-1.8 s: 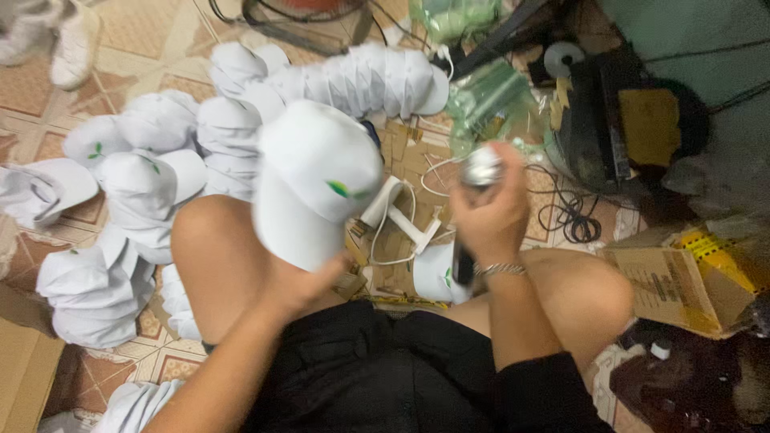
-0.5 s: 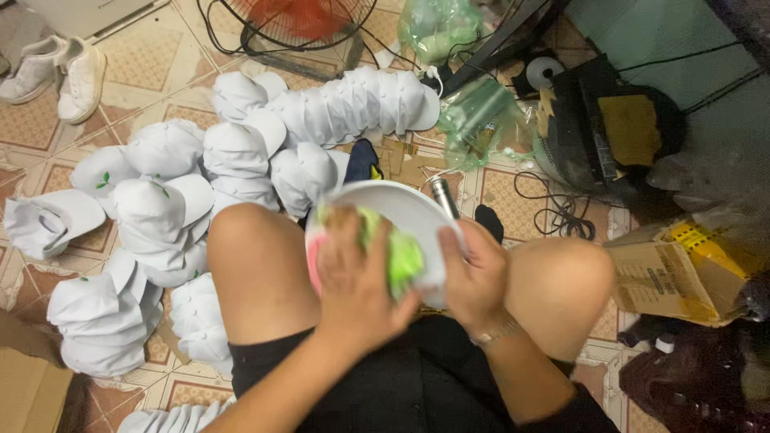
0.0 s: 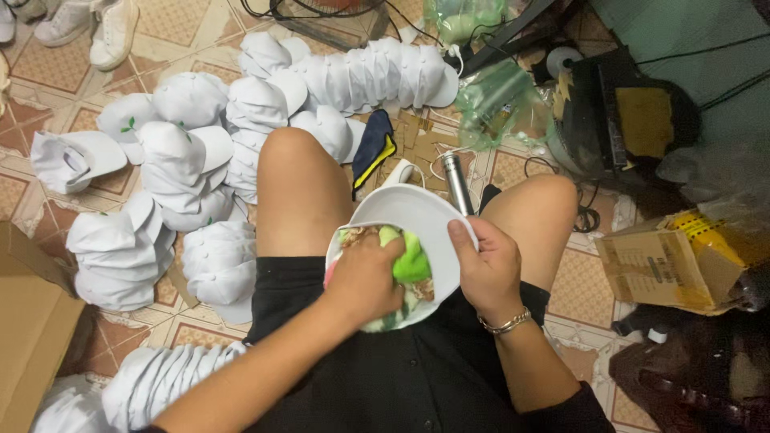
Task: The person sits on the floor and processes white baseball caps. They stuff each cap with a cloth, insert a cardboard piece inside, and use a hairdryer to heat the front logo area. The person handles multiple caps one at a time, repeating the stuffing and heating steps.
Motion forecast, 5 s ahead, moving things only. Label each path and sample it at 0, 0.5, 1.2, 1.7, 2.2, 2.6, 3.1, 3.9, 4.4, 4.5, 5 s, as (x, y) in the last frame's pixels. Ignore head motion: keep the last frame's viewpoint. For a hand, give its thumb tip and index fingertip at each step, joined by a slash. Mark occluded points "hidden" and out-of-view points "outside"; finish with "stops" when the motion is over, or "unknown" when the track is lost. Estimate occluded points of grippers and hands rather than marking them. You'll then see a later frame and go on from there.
white cap with green sprout logo: (409, 249) (523, 134) (360, 72) (357, 77) (393, 95) (436, 222) (436, 201) stops
watermelon plush toy: (379, 295) (355, 223) (359, 239) (359, 239) (359, 239) hidden hidden hidden hidden hidden hidden
green and brown cloth bundle: (403, 259) (347, 146) hidden hidden (371, 113) stops
brown cardboard strip: hidden hidden hidden hidden (510, 147) (482, 238) (461, 266) (438, 240) (438, 230) (437, 236) (461, 228)
brown cardboard strip: hidden hidden hidden hidden hidden hidden (354, 196) (410, 224) (410, 212) (416, 223) (436, 245)
left hand: (399, 287)/(404, 248) (345, 173)/(331, 150) (348, 101)/(355, 107) (353, 103)/(360, 110) (371, 143)/(377, 150) (398, 253)/(370, 232) (372, 211)/(382, 201) (416, 227)/(428, 208) (398, 227)/(415, 193) (398, 226)/(413, 193) (416, 251)/(442, 220)
right hand: (456, 225)/(450, 228) (560, 166)/(558, 164) (408, 209)/(406, 203) (401, 220)/(402, 219) (514, 154)/(515, 149) (499, 244)/(489, 230) (473, 273)/(462, 262) (443, 247)/(440, 229) (453, 241)/(444, 218) (453, 244)/(445, 220) (464, 227)/(458, 211)

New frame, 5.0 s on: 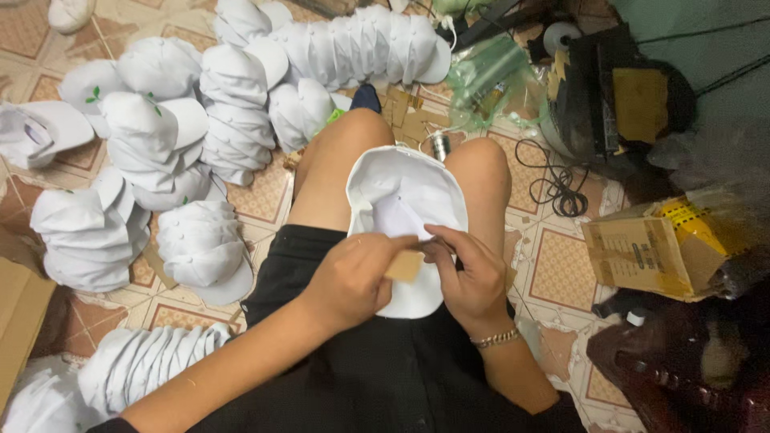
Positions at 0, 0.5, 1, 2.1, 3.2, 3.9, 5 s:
white cap with green sprout logo: (405, 216) (405, 216) (397, 233) (398, 218) (401, 232) (405, 218) (385, 250)
brown cardboard strip: (431, 247) (410, 230) (394, 217) (391, 238) (403, 234) hidden hidden
brown cardboard strip: (403, 266) (410, 257) (378, 241) hidden (355, 241) (411, 267) (350, 221)
left hand: (383, 271)/(409, 239) (389, 264)/(403, 238) (375, 261)/(360, 238) (371, 243)/(370, 238) (332, 240)/(365, 213) (389, 247)/(394, 235) (390, 238)/(367, 253)
right hand: (435, 243)/(429, 226) (423, 253)/(424, 242) (424, 216)/(422, 205) (406, 244)/(404, 235) (470, 233)/(458, 227) (418, 245)/(417, 224) (394, 303)/(416, 278)

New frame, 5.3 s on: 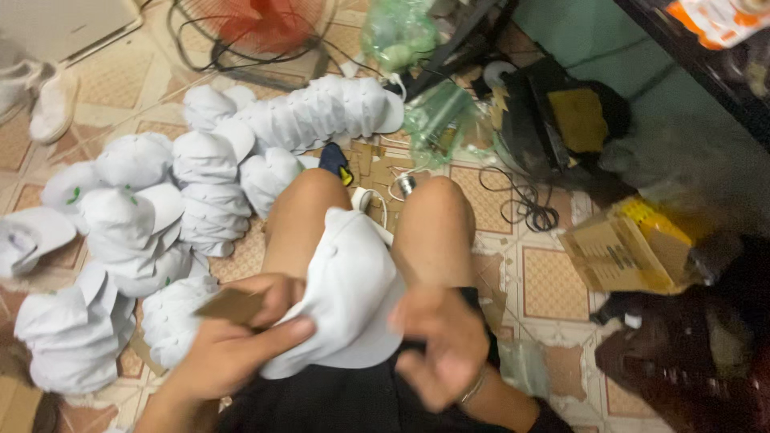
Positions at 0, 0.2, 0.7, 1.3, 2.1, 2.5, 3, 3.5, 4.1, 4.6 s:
white cap with green sprout logo: (343, 295) (343, 337) (465, 221) (466, 177) (471, 198) stops
white cap with green sprout logo: hidden hidden hidden hidden hidden hidden hidden (368, 251) (393, 247) (413, 220)
small stack of white caps: hidden hidden hidden (406, 196) (429, 242) (407, 216) (374, 247) (366, 275) (355, 284) (355, 284)
brown cardboard strip: (231, 306) (234, 265) (250, 184) (289, 112) hidden hidden hidden (377, 199) (384, 202) (354, 161)
left hand: (312, 325)/(255, 322) (295, 326)/(249, 301) (275, 169)/(289, 180) (315, 113)/(309, 133) (369, 178)/(362, 184) (398, 237)/(409, 215) (381, 240)/(386, 220) (389, 231)/(379, 217) (363, 223)/(373, 193) (360, 175)/(348, 165)
right hand: (380, 353)/(385, 304) (417, 308)/(398, 243) (566, 217)/(532, 198) (500, 185)/(488, 186) (442, 272)/(455, 262) (428, 250)/(435, 227) (398, 259)/(400, 236) (389, 255)/(394, 249) (429, 255)/(444, 236) (451, 227)/(454, 231)

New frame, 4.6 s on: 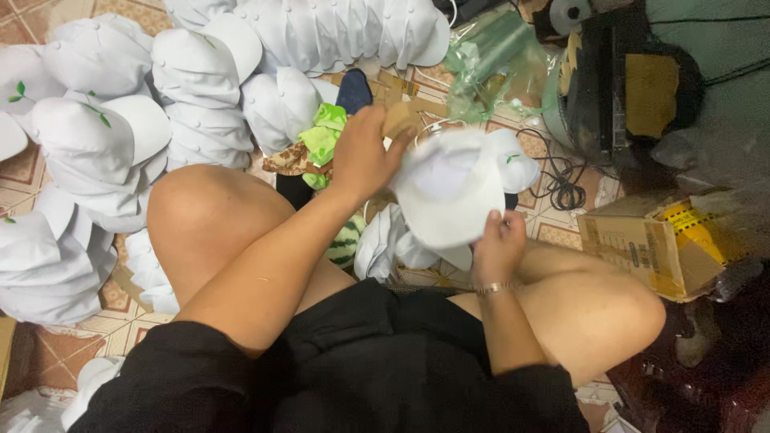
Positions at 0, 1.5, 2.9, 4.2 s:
white cap with green sprout logo: (448, 190) (397, 171) (248, 44) (428, 269)
watermelon plush toy: (344, 244) (496, 365) (269, 2) (488, 273)
green and brown cloth bundle: (315, 144) (315, 144) hidden (674, 390)
brown cardboard strip: (399, 119) (389, 169) (152, 70) (323, 243)
left hand: (405, 140)/(391, 122) (369, 178)/(381, 157) (230, 55)/(195, 71) (374, 239)/(346, 258)
right hand: (491, 209)/(492, 211) (530, 315)/(535, 256) (359, 156)/(366, 155) (546, 316)/(588, 277)

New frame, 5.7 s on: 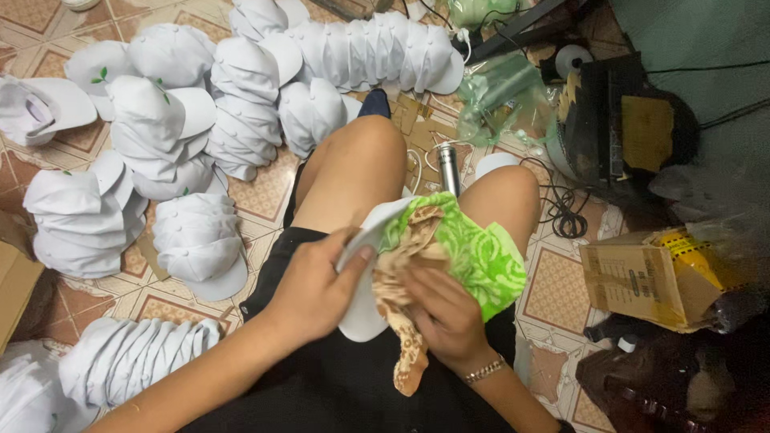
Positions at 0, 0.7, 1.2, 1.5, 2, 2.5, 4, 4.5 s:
white cap with green sprout logo: (371, 267) (411, 233) (415, 216) (459, 230) (439, 244) (386, 206) (396, 212) (412, 245)
green and brown cloth bundle: (443, 267) (484, 238) (490, 239) (492, 251) (497, 280) (462, 240) (429, 239) (452, 213)
brown cardboard strip: hidden (422, 320) (434, 283) (508, 350) (487, 328) (382, 245) (377, 255) (446, 332)
left hand: (367, 253)/(373, 240) (414, 320)/(401, 236) (412, 296)/(400, 218) (466, 319)/(474, 250) (441, 318)/(459, 247) (374, 264)/(381, 197) (381, 273)/(394, 199) (408, 320)/(444, 251)
right hand: (399, 300)/(402, 272) (428, 291)/(432, 277) (418, 239)/(421, 220) (417, 249)/(420, 230) (412, 312)/(415, 300) (377, 267)/(376, 255) (404, 285)/(403, 273) (387, 270)/(395, 251)

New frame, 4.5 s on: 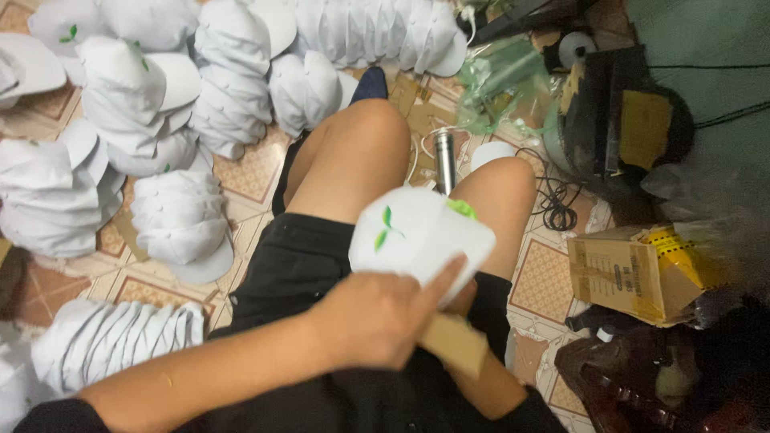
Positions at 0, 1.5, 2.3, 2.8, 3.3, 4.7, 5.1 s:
white cap with green sprout logo: (419, 244) (445, 178) outside outside outside outside outside
green and brown cloth bundle: (461, 209) hidden hidden hidden hidden (498, 24) (487, 52)
brown cardboard strip: (454, 343) (326, 229) outside outside (290, 1) outside outside
white hairdryer: hidden hidden (382, 156) (386, 158) (415, 137) (631, 106) (601, 96)
left hand: (413, 326)/(457, 257) (376, 242)/(352, 225) (378, 12)/(393, 6) outside (350, 20)/(353, 2) outside outside
right hand: (389, 266)/(398, 246) (476, 218)/(459, 190) (388, 149)/(395, 145) (394, 178)/(396, 173) (401, 154)/(412, 145) (591, 86)/(588, 93) (553, 93)/(551, 103)

